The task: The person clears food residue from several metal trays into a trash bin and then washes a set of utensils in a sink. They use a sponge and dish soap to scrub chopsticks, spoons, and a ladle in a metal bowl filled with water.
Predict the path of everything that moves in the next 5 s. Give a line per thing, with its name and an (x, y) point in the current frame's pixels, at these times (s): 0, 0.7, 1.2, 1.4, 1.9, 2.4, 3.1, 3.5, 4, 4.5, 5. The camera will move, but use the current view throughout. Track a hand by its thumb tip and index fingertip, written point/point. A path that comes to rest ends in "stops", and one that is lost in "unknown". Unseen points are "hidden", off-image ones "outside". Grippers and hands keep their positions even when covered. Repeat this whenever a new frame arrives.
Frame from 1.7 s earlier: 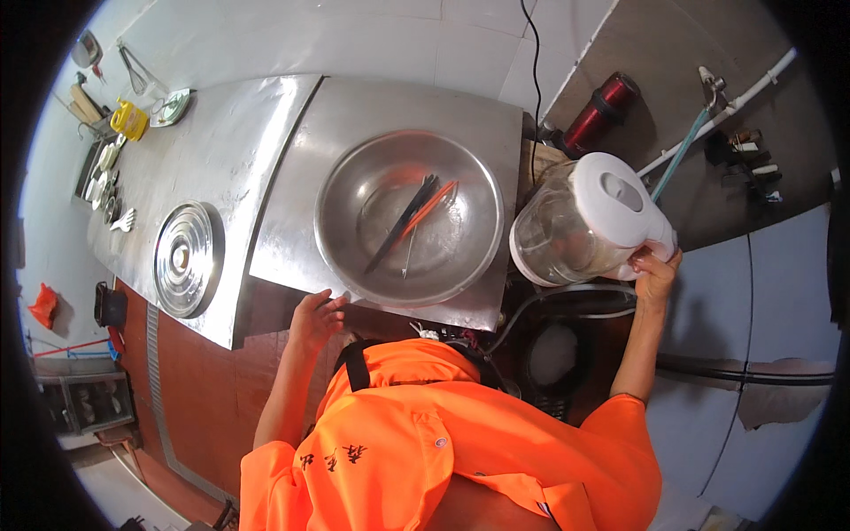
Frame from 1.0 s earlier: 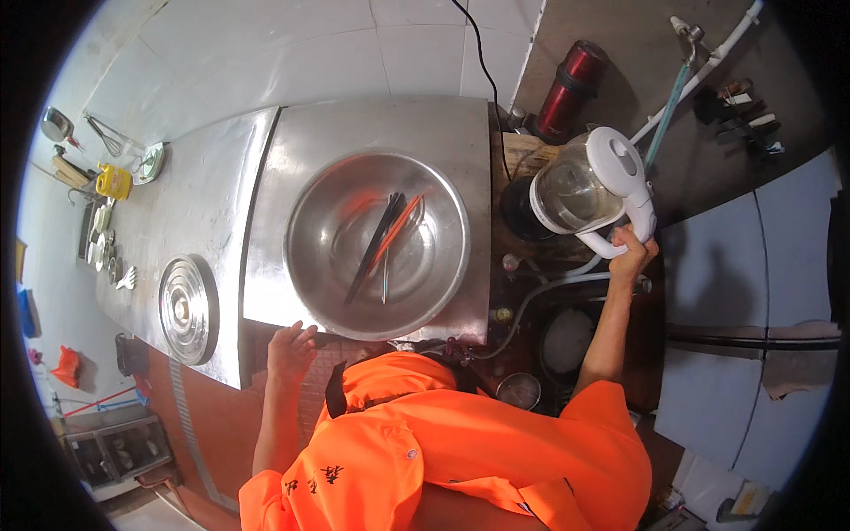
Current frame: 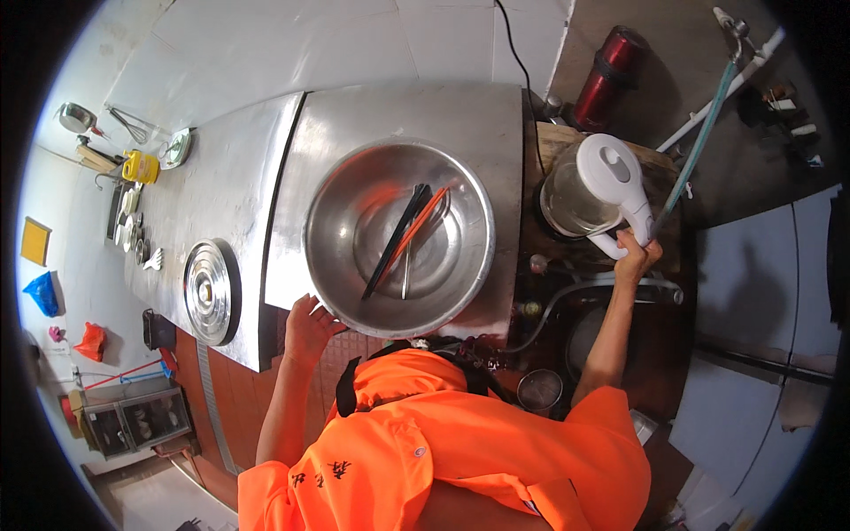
large steel basin: (400, 238) (398, 239) (287, 333) (223, 382) (183, 431) (150, 410) (116, 346) (103, 307) (103, 255) (113, 222) (132, 213)
bunch of red and black chopsticks: (405, 236) (404, 237) (294, 328) (228, 377) (188, 429) (154, 408) (118, 345) (106, 307) (106, 254) (117, 221) (136, 214)
left hand: (306, 297)/(325, 293) (349, 296)/(354, 296) (279, 391)/(282, 387) (238, 430)/(240, 426) (215, 466)/(216, 465) (177, 442)/(177, 443) (130, 374)/(131, 374) (112, 332)/(112, 332) (104, 272)/(105, 272) (113, 236)/(117, 235) (114, 197)/(117, 195)
right hand: (625, 232)/(628, 236) (640, 258)/(653, 244) (462, 311)/(458, 298) (331, 344)/(324, 336) (202, 357)/(200, 358) (157, 345)/(158, 346) (135, 325)/(138, 329) (110, 301)/(116, 308) (112, 268)/(115, 266) (120, 240)/(123, 237) (137, 233)/(144, 232)

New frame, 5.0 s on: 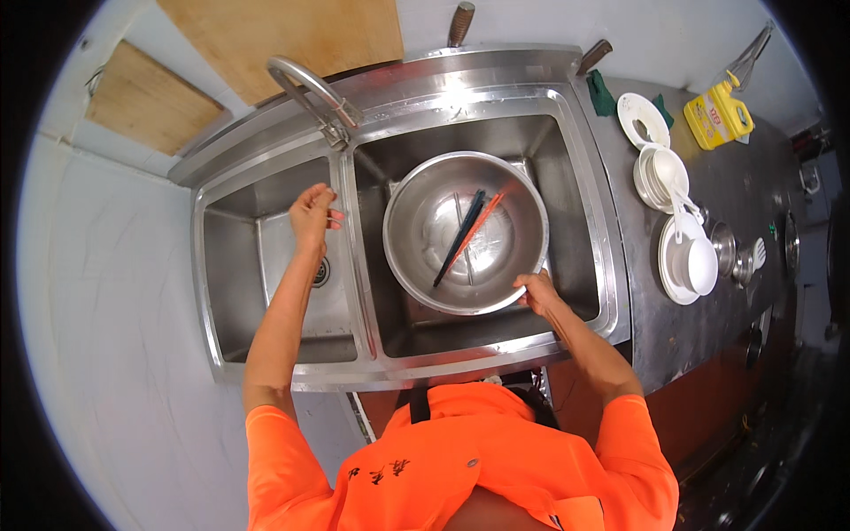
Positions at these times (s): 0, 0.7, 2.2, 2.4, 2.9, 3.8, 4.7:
large steel basin: (465, 232) (448, 223) stops
bunch of red and black chopsticks: (469, 234) (452, 226) stops
green scouring pad: (600, 93) (600, 93) (600, 93) (600, 93) (600, 93) (502, 172) (464, 250)
left hand: (329, 191)/(329, 187) (309, 186)/(308, 179) (317, 211)/(314, 198) (342, 243)/(332, 223) (352, 263)/(340, 247) (358, 267)/(342, 249) (362, 267)/(344, 249)
right hand: (515, 283)/(525, 272) (484, 269)/(494, 265) (532, 282)/(530, 277) (530, 279)/(527, 276) (556, 198)/(551, 197) (512, 174)/(510, 168) (479, 224)/(475, 215)

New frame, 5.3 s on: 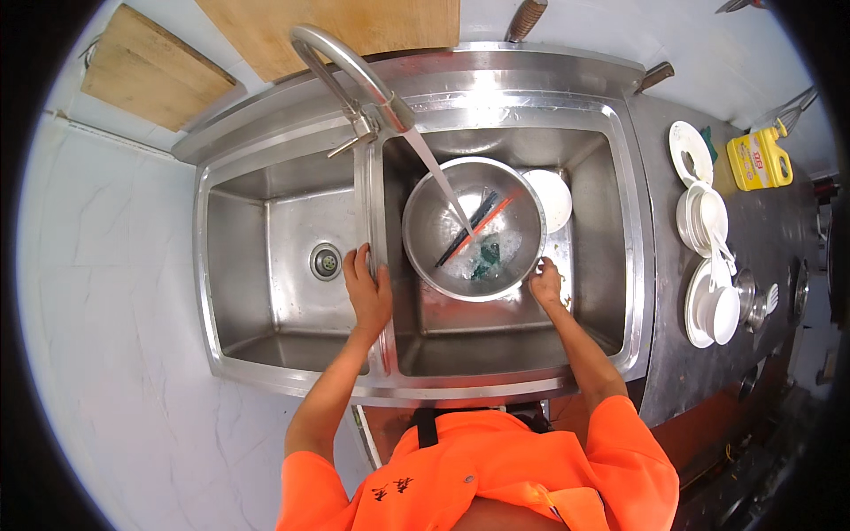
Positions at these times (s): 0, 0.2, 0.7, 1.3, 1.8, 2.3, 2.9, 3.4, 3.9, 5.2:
large steel basin: (474, 228) (473, 228) (468, 227) (469, 229) (467, 229) (467, 227) (474, 236) (530, 271) (635, 388) (720, 371)
bunch of red and black chopsticks: (475, 226) (475, 226) (475, 226) (475, 226) (475, 226) (476, 226) (478, 233) (535, 269) (640, 394) (722, 369)
green scouring pad: (486, 260) (486, 260) (486, 260) (486, 260) (486, 260) (489, 260) (492, 264) (548, 292) (634, 410) (718, 381)
steel faucet with lever handle: (356, 100) (356, 100) (344, 111) (331, 114) (329, 115) (357, 101) stops
left hand: (378, 267)/(363, 246) (333, 200)/(334, 195) (319, 160)/(327, 160) (313, 152)/(321, 146) (307, 151)/(317, 153) (413, 222)/(406, 200) (420, 218)/(404, 200) (439, 219)/(438, 202) (586, 353)/(590, 326) (702, 347)/(705, 331)
right hand: (533, 273)/(541, 259) (528, 277)/(533, 267) (529, 280)/(529, 274) (529, 283)/(524, 280) (524, 282)/(522, 280) (512, 266)/(517, 262) (521, 272)/(529, 267) (587, 326)/(595, 316) (664, 423)/(667, 406) (779, 337)/(773, 337)

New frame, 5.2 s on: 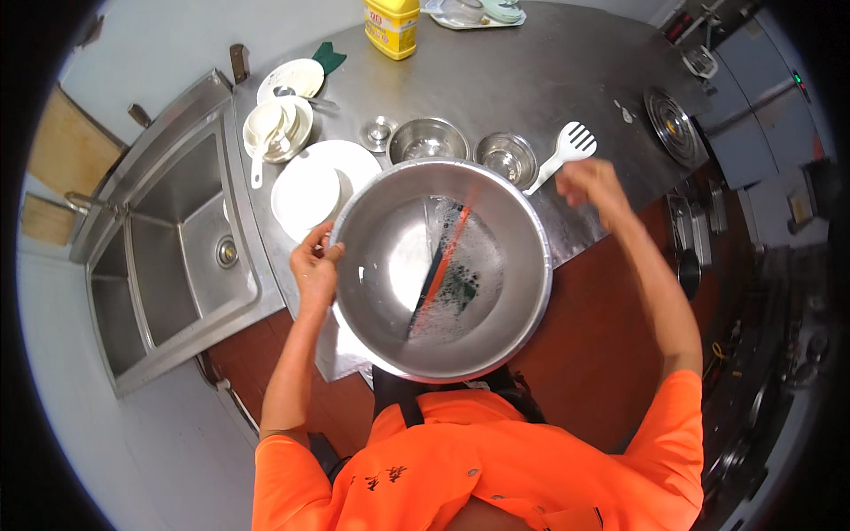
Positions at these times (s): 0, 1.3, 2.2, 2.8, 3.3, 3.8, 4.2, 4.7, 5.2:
bunch of red and black chopsticks: (442, 265) (440, 297) stops
green scouring pad: (457, 285) (474, 276) stops
yellow dish soap pump bottle: (392, 23) (480, 30) (578, 235) (574, 233) (577, 230) (577, 229) (575, 230) (577, 232) (576, 224)
left hand: (340, 248)/(332, 227) (325, 248)/(318, 237) (609, 180)/(586, 164) (602, 177)/(584, 157) (607, 174)/(589, 155) (608, 171)/(586, 151) (605, 179)/(589, 155) (606, 182)/(593, 154) (606, 177)/(595, 147)
right hand: (567, 169)/(563, 179) outside (597, 225)/(595, 203) (594, 221)/(594, 202) (595, 220)/(594, 204) (597, 220)/(595, 202) (592, 223)/(591, 204) stops

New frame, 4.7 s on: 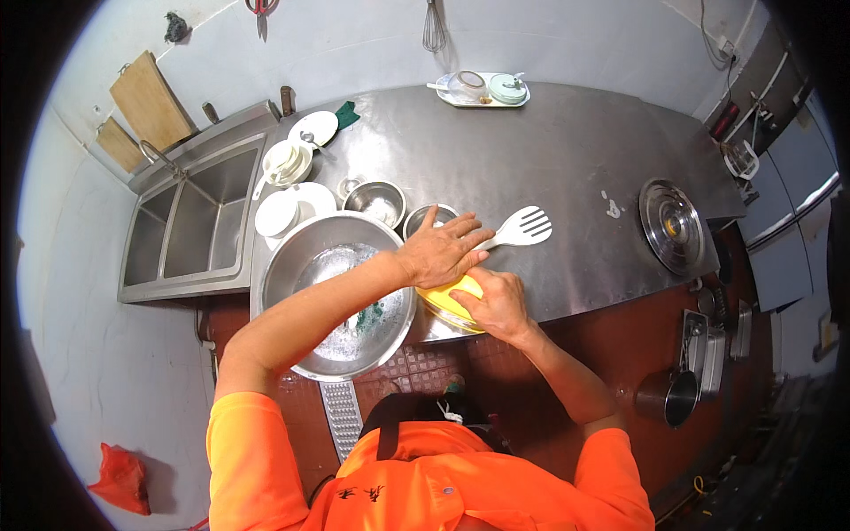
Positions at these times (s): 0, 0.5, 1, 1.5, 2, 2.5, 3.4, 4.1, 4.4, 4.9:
bunch of red and black chopsticks: (335, 318) (335, 318) (335, 318) (335, 318) (335, 318) (335, 318) (335, 318) (324, 273) (346, 302) (336, 284)
yellow dish soap pump bottle: (450, 299) (447, 290) (451, 295) (462, 168) (415, 113) stops
left hand: (481, 255)/(488, 229) (476, 248)/(485, 220) (479, 259)/(487, 229) (307, 259)/(314, 249) (299, 335)/(307, 331) (342, 262)/(344, 261) (279, 312)/(276, 304) (332, 287)/(337, 272) (347, 311)/(342, 304) (351, 291)/(350, 285)
right hand: (455, 293)/(463, 274) (451, 290)/(458, 272) (451, 293)/(464, 278) (473, 137)/(478, 127) (403, 89)/(410, 93) (551, 167)/(570, 159) (641, 375)/(652, 364) (375, 276)/(360, 267) (378, 304)/(380, 308) (321, 253)/(321, 257)

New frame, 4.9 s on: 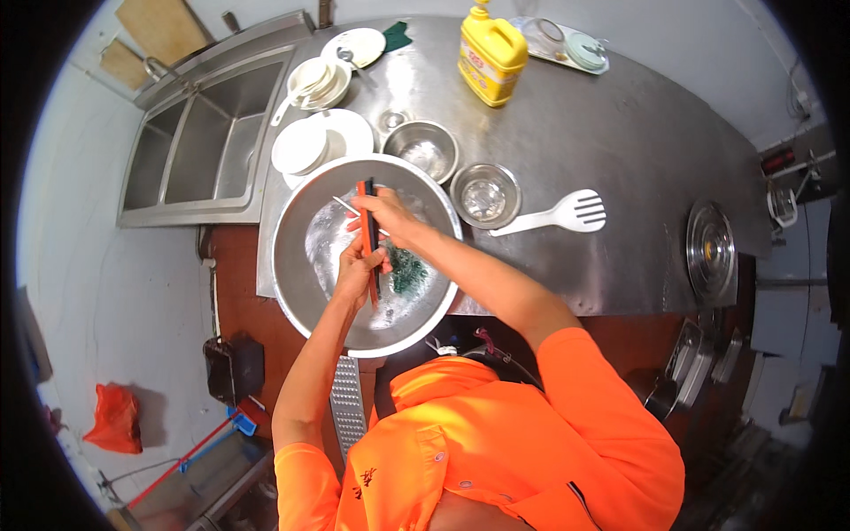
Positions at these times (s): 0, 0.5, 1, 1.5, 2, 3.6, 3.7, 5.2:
bunch of red and black chopsticks: (369, 239) (371, 249) (378, 248) (352, 240) (349, 249) (353, 259) (353, 258) (362, 290)
green scouring pad: (405, 271) (405, 271) (405, 271) (405, 271) (405, 271) (405, 271) (405, 271) (382, 275)
left hand: (384, 248)/(384, 240) (332, 208)/(362, 210) (338, 205)/(374, 194) (344, 212)/(363, 213) (328, 217)/(334, 209) (324, 221)/(332, 212) (324, 221)/(332, 212) (370, 294)/(387, 287)
right hand: (356, 201)/(355, 203) (346, 216)/(355, 220) (354, 213)/(367, 194) (347, 244)/(347, 231) (369, 243)/(367, 234) (358, 259)/(355, 256) (358, 259)/(355, 257) (397, 264)/(385, 260)

